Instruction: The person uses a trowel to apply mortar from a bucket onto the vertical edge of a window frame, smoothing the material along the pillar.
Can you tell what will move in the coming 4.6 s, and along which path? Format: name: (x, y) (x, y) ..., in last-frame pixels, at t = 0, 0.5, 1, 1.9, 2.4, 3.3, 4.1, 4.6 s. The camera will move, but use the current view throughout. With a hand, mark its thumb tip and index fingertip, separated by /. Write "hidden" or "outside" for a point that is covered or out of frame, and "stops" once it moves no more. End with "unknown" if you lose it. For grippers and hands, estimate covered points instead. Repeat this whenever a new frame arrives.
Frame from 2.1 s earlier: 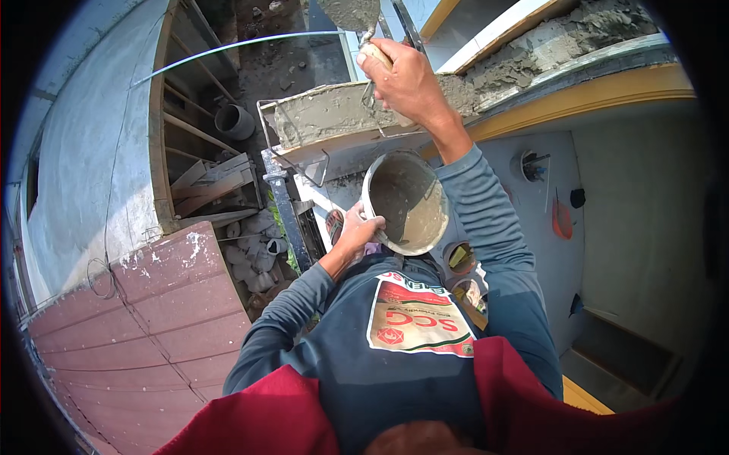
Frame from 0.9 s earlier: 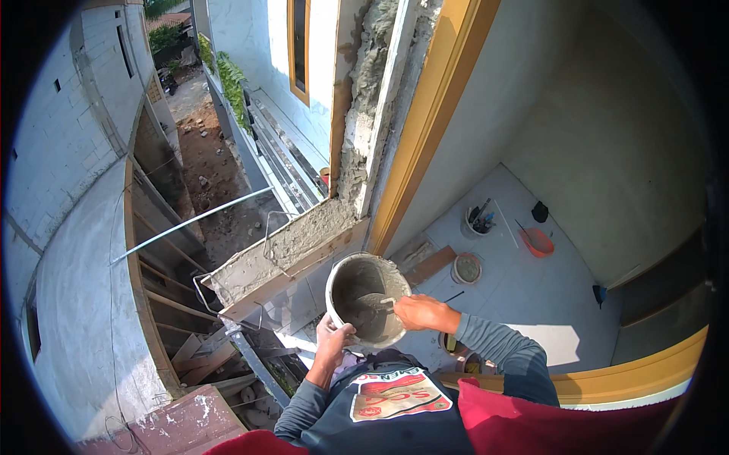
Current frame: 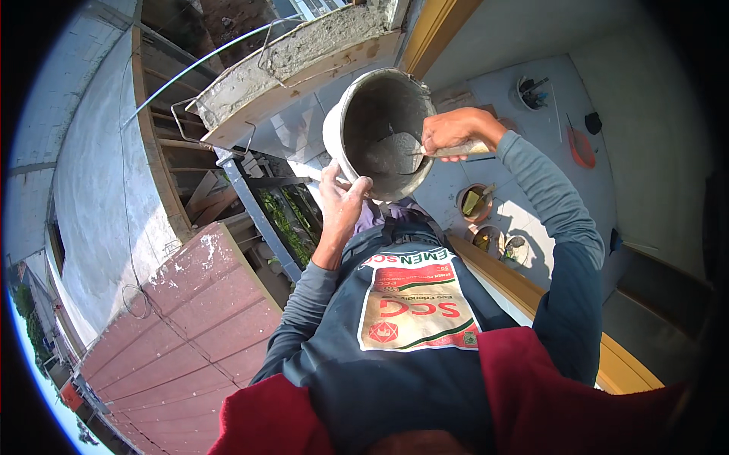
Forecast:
white mortar bucket: (380, 134) (363, 132) (341, 134) (355, 134) (388, 115) (388, 130) (394, 148) (387, 129)
wooden-handled trowel: (420, 150) (411, 147) (400, 125) hidden outside (420, 117) (436, 133) outside
left hand: (362, 182)/(355, 164) (338, 183)/(330, 157) (319, 188)/(309, 166) (330, 179)/(323, 157) (359, 145)/(358, 127) (362, 173)/(356, 147) (371, 191)/(361, 166) (358, 167)/(356, 141)
right hand: (441, 153)/(447, 156) (433, 150)/(432, 162) (429, 124)/(424, 144) unknown

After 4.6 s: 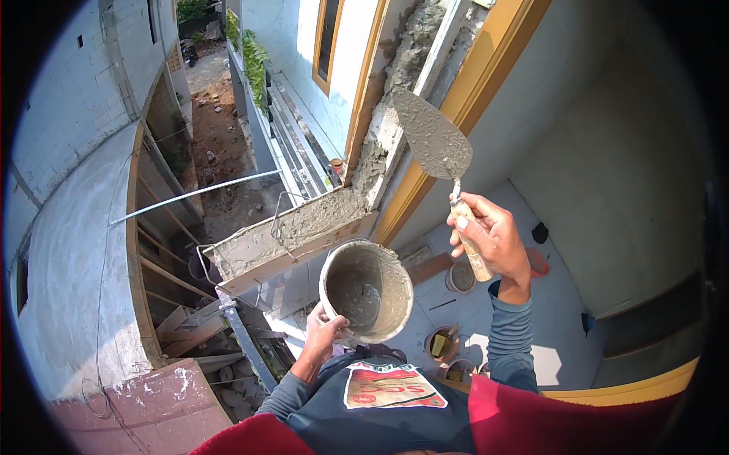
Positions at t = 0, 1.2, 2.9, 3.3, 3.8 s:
white mortar bucket: (366, 291) (353, 298) (364, 293) (349, 288) (324, 293)
wooden-handled trowel: (457, 184) (433, 138) (395, 310) (388, 301) (372, 268)
left hand: (345, 323)/(341, 302) (334, 322)/(330, 308) (349, 325)/(338, 312) (327, 322)/(322, 300) (298, 328)/(296, 308)
right hand: (459, 219)/(452, 198) (419, 157)/(420, 158) (408, 310)/(412, 315) (408, 303)/(401, 309) (427, 247)/(399, 273)

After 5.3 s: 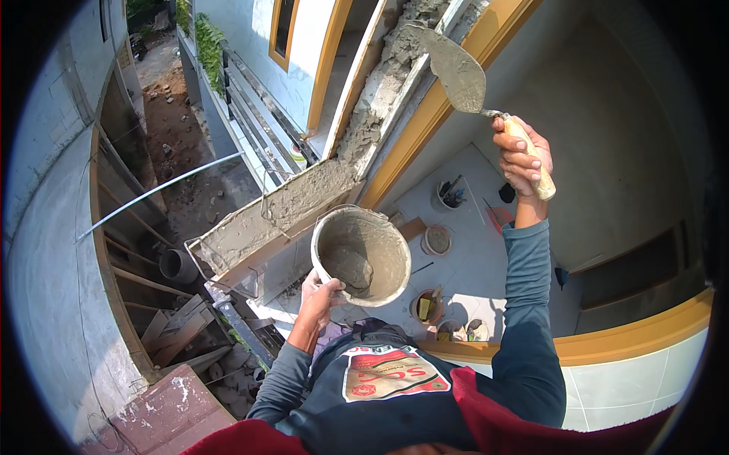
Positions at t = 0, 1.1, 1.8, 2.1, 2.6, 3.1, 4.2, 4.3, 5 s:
white mortar bucket: (361, 256) (362, 259) (357, 256) (353, 253) (345, 262) (357, 258) (368, 256) (366, 256) (361, 261)
wooden-handled trowel: (486, 113) (387, 223) (388, 277) (400, 260) (428, 216) (453, 116) (476, 132) (469, 167) (419, 167)
left hand: (340, 285)/(336, 268) (361, 284)/(338, 268) (347, 290)/(334, 279) (334, 289)/(326, 268) (326, 299)/(319, 278) (339, 289)/(333, 274) (348, 284)/(343, 267) (348, 284)/(343, 267) (343, 289)/(338, 273)
right hand: (517, 121)/(500, 123) (403, 238)/(404, 237) (401, 277)/(399, 283) (418, 261)/(412, 269) (478, 187)/(451, 213) (497, 103)/(478, 123) (507, 139)/(487, 149) (494, 181)/(478, 185) (441, 158)/(428, 174)

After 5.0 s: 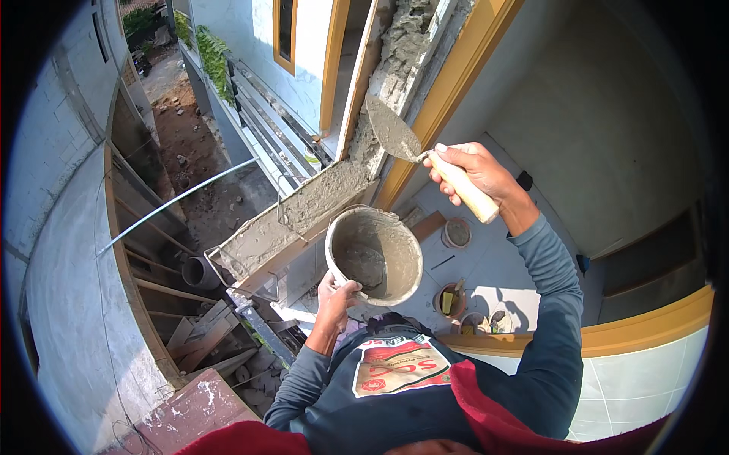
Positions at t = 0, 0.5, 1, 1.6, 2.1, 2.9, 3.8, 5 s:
wooden-handled trowel: (420, 158) (439, 93) (461, 84) (476, 110) (465, 103) (430, 155) (453, 216) (418, 83)
right hand: (442, 147)/(430, 165) (473, 78)/(452, 99) (506, 78)/(481, 88) (506, 117)/(489, 118) (504, 104)/(481, 110) (434, 170)/(431, 170) (457, 246)/(461, 234) (401, 101)/(405, 98)

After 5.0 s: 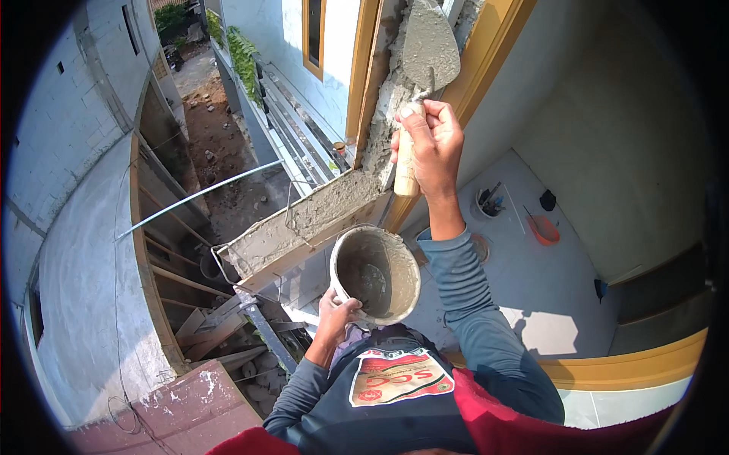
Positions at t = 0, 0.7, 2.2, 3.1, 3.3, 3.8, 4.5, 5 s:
wooden-handled trowel: (423, 94) (437, 196) (425, 127) (423, 100) (424, 100) (437, 104) (449, 95) (470, 123)
right hand: (404, 113)/(410, 110) (428, 221)/(432, 210) (464, 126)/(439, 136) (460, 94)/(438, 106) (462, 95)/(438, 107) (472, 105)/(447, 115) (489, 103)/(461, 109) (497, 130)/(476, 133)

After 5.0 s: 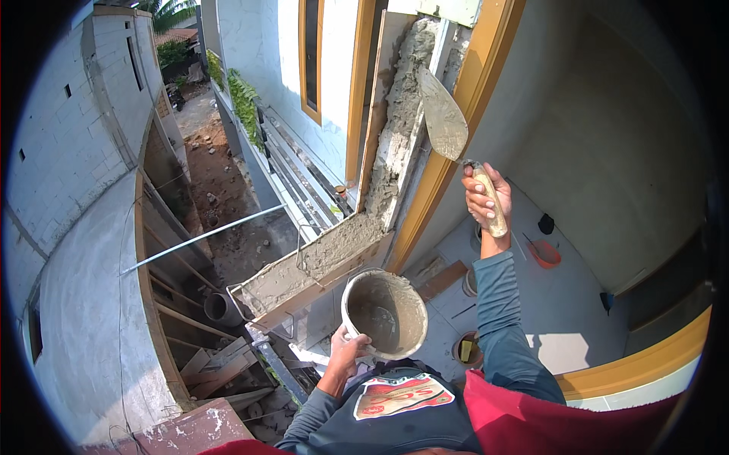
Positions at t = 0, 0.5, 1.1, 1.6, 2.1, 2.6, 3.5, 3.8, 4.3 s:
white mortar bucket: (384, 314) (389, 311) (405, 310) (411, 309) (389, 309) (373, 319) (389, 308) stops
wooden-handled trowel: (464, 162) (445, 283) (427, 287) (434, 325) (438, 300) (433, 277) (422, 195) (416, 172) (430, 116)
left hand: (368, 339)/(363, 324) (374, 336)/(369, 319) (394, 337)/(387, 324) (402, 341)/(393, 327) (378, 343)/(368, 328) (363, 353)/(351, 337) (375, 334)/(368, 322) stops
right hand: (489, 165)/(470, 171) (459, 293)/(459, 289) (429, 303)/(428, 303) (445, 325)/(454, 326) (453, 304)/(453, 307) (467, 266)/(454, 276) (445, 177)/(437, 196) (445, 154)/(433, 174) (461, 94)/(446, 117)

